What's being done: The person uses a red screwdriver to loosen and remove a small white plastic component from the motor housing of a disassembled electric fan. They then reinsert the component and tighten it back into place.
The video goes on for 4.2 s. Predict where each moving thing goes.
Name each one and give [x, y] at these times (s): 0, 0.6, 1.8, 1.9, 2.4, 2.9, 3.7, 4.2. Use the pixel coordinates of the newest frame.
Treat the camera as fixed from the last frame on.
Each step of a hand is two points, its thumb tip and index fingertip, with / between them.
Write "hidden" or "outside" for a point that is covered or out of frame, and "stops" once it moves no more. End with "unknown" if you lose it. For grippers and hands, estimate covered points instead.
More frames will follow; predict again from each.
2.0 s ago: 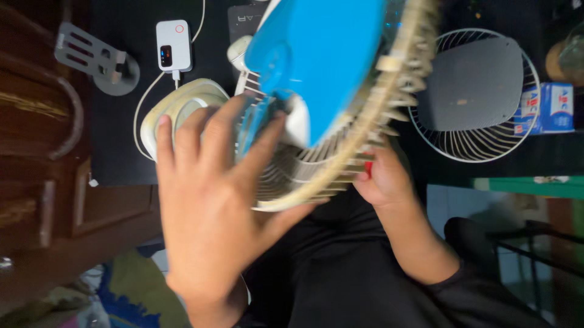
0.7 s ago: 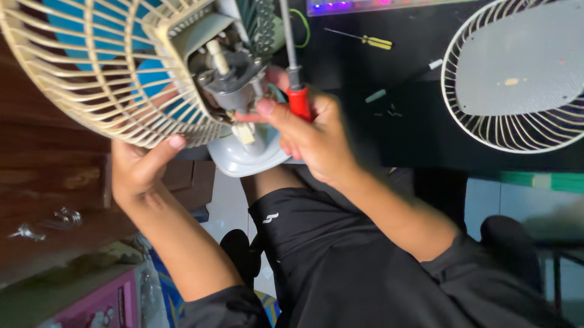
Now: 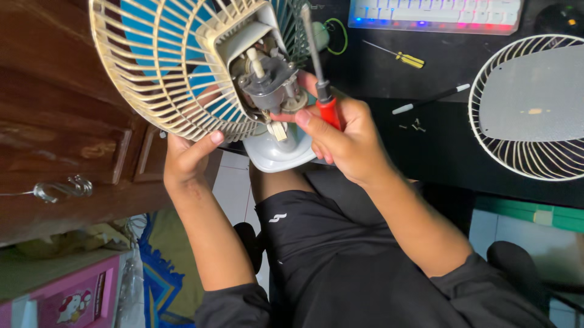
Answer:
cream electric fan with blue blades: [233, 64] [216, 68] [184, 93] [183, 94] [186, 88] [189, 79] [187, 79] [201, 60]
red-handled screwdriver: [324, 95] [337, 125] [327, 111] [325, 110] [322, 105] [323, 102] [325, 99] [355, 119]
left hand: [220, 139]/[213, 90] [210, 144]/[203, 97] [188, 164]/[182, 118] [187, 165]/[184, 119] [187, 163]/[185, 118] [190, 155]/[175, 111] [190, 156]/[174, 115] [192, 134]/[166, 91]
right hand: [304, 117]/[296, 79] [334, 140]/[339, 112] [341, 124]/[346, 103] [340, 125]/[345, 103] [337, 121]/[341, 100] [339, 116]/[345, 98] [343, 112]/[347, 96] [373, 124]/[373, 110]

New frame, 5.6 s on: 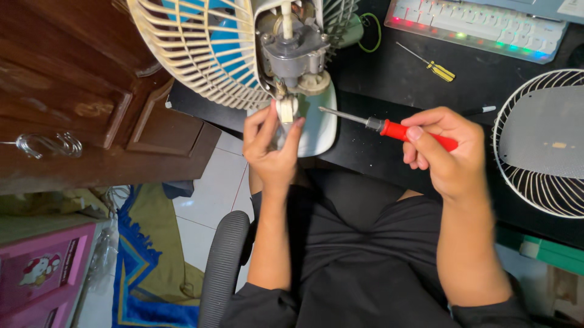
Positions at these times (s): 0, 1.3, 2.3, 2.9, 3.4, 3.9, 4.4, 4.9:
cream electric fan with blue blades: [265, 46] [263, 55] [266, 59] [269, 59] [260, 61] [265, 63] [272, 68] [281, 68]
red-handled screwdriver: [388, 128] [363, 118] [366, 115] [368, 113] [363, 114] [366, 112] [366, 112] [373, 110]
right hand: [412, 129]/[407, 124] [387, 109]/[379, 113] [392, 106]/[382, 109] [394, 104]/[385, 109] [401, 92]/[376, 109] [382, 111]/[380, 104] [383, 100]/[373, 97] [430, 80]/[399, 117]

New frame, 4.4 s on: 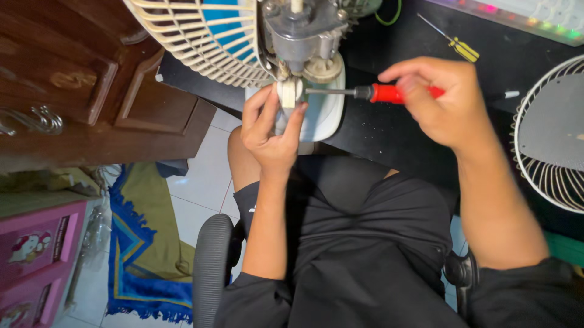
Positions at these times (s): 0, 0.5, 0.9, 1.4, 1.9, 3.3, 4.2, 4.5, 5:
cream electric fan with blue blades: [269, 36] [280, 37] [278, 34] [273, 31] [271, 29] [273, 26] stops
right hand: [395, 80]/[384, 76] [448, 58]/[408, 100] [422, 80]/[411, 83] [423, 69]/[407, 78] [423, 65]/[409, 100] [419, 69]/[396, 89] [419, 70]/[398, 110] [408, 99]/[409, 92] [403, 81]/[394, 85]

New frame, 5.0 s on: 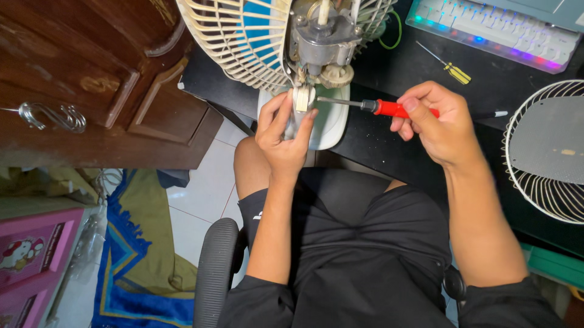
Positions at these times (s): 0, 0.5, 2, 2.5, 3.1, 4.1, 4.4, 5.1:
cream electric fan with blue blades: [299, 41] [302, 40] [302, 35] [306, 35] [306, 34] [302, 31] [302, 28] [300, 26]
red-handled screwdriver: [380, 108] [380, 103] [381, 106] [380, 110] [364, 109] [356, 110] [347, 99] [351, 104]
right hand: [408, 98]/[399, 102] [398, 118]/[390, 96] [368, 120]/[373, 97] [371, 124]/[358, 108] [365, 109]/[350, 121] [360, 115]/[345, 126] [362, 115]/[353, 97] [357, 114]/[347, 116]

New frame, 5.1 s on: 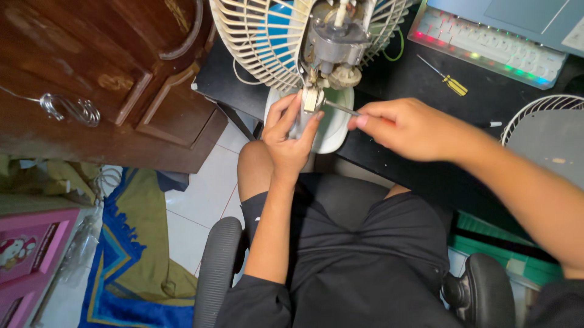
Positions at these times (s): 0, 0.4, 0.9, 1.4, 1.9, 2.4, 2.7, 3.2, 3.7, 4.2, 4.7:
cream electric fan with blue blades: [316, 42] [319, 36] [319, 32] [322, 30] [319, 24] [318, 19] [320, 14] [318, 17] [320, 30] stops
red-handled screwdriver: [358, 115] [355, 105] [371, 113] [348, 103] [362, 101] [357, 104] [359, 104] [365, 123] [371, 128] [369, 125] [384, 129]
left hand: [319, 114]/[301, 91] [318, 114]/[300, 92] [317, 113]/[299, 91] [317, 113]/[300, 91] [312, 111]/[299, 88] [305, 104]/[298, 84] [308, 108]/[300, 87] [322, 114]/[299, 92] stops
right hand: [363, 124]/[353, 126] [367, 121]/[365, 107] [359, 122]/[348, 102] [355, 114]/[353, 102] [333, 98]/[329, 95] [323, 97]/[322, 91] [326, 101]/[331, 89] [370, 127]/[350, 117] [373, 128]/[351, 129] [374, 125]/[351, 131] [380, 127]/[352, 127]

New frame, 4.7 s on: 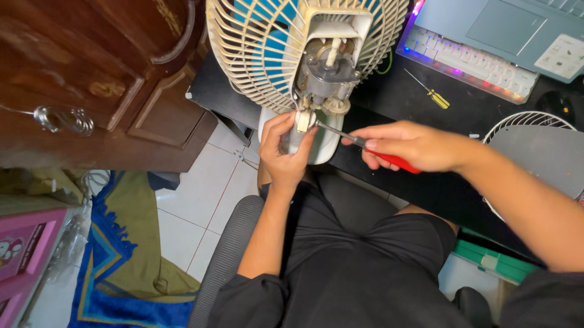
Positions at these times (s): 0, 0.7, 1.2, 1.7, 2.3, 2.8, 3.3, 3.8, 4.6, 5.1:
cream electric fan with blue blades: [312, 56] [313, 54] [311, 53] [314, 53] [309, 50] [302, 48] [295, 36] [297, 36] [299, 39] [304, 41]
right hand: [365, 145]/[340, 144] [367, 135]/[359, 157] [369, 131]/[363, 152] [365, 140]/[360, 142] [362, 147]/[361, 150] [357, 158]/[363, 144] [362, 149]/[361, 133] [358, 153]/[349, 135] [355, 150]/[350, 139] [360, 147]/[361, 132]

